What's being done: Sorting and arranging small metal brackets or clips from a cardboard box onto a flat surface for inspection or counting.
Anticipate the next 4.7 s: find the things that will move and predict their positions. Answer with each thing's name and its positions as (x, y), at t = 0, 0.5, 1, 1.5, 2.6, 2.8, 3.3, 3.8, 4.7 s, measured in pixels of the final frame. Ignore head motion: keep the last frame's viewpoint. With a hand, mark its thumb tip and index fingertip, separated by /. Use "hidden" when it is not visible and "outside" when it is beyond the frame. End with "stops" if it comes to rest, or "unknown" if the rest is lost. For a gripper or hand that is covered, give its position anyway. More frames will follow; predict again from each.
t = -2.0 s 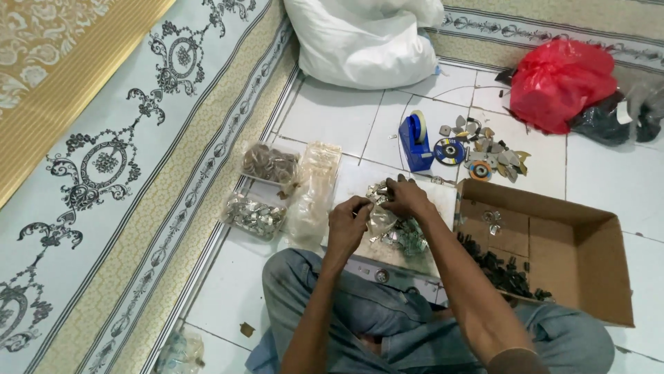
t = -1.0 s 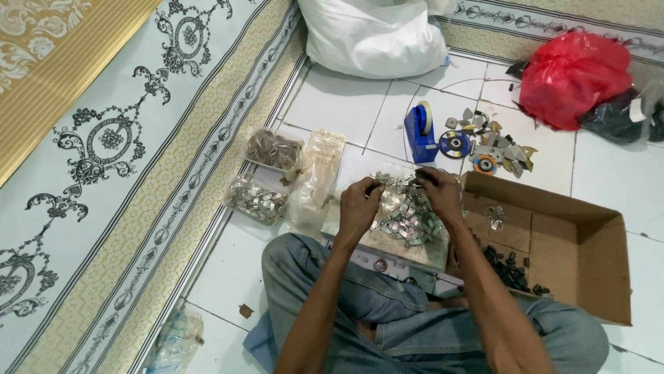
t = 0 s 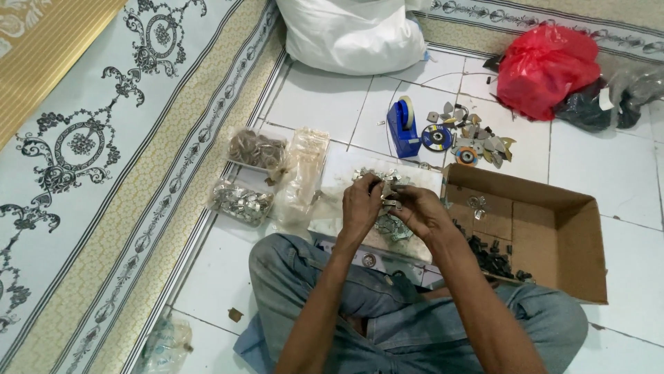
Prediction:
handful of silver metal clips: hidden hidden hidden (405, 210) (411, 214) (413, 208) (391, 192) (392, 189) hidden
right hand: (401, 189)/(394, 185) (401, 186)/(395, 178) (406, 233)/(426, 208) (401, 221)/(406, 201) (418, 204)/(416, 204) (423, 201)/(419, 200) (400, 188)/(395, 188) (390, 193)/(388, 183) (399, 213)/(403, 198)

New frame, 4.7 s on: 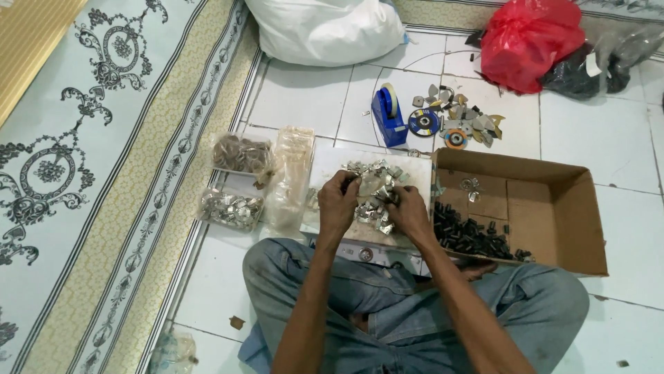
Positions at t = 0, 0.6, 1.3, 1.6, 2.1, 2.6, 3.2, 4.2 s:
handful of silver metal clips: (391, 196) (400, 202) (405, 196) (399, 195) (386, 182) (380, 189) hidden hidden
left hand: (358, 182)/(360, 181) (359, 182)/(359, 180) (358, 182)/(359, 179) (358, 183)/(358, 179) (362, 182)/(363, 181) (366, 185)/(366, 184) (359, 181)/(360, 179) (341, 183)/(343, 183)
right hand: (389, 206)/(392, 191) (400, 202)/(397, 193) (404, 189)/(404, 186) (412, 184)/(405, 184) (400, 178)/(395, 176) (386, 191)/(379, 186) (379, 184)/(378, 175) (387, 192)/(377, 183)

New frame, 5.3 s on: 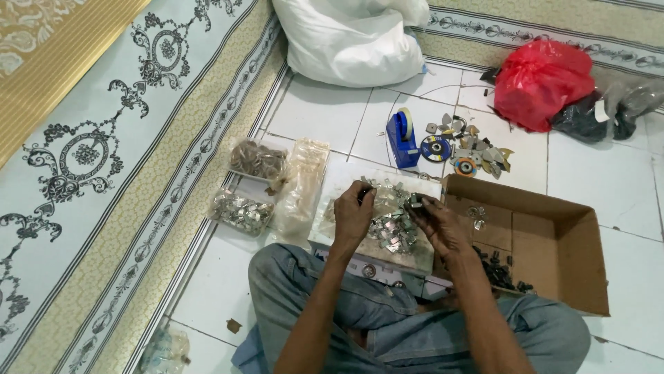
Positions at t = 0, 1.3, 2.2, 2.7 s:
small clear plastic bag: (384, 203) (369, 197) (372, 194) (375, 194)
handful of silver metal clips: hidden (399, 232) (401, 217) (418, 216)
left hand: (376, 193)/(376, 192) (358, 184)/(360, 186) stops
right hand: (424, 201)/(420, 196) (396, 241)/(403, 225) (396, 222)/(402, 205) (410, 219)/(414, 209)

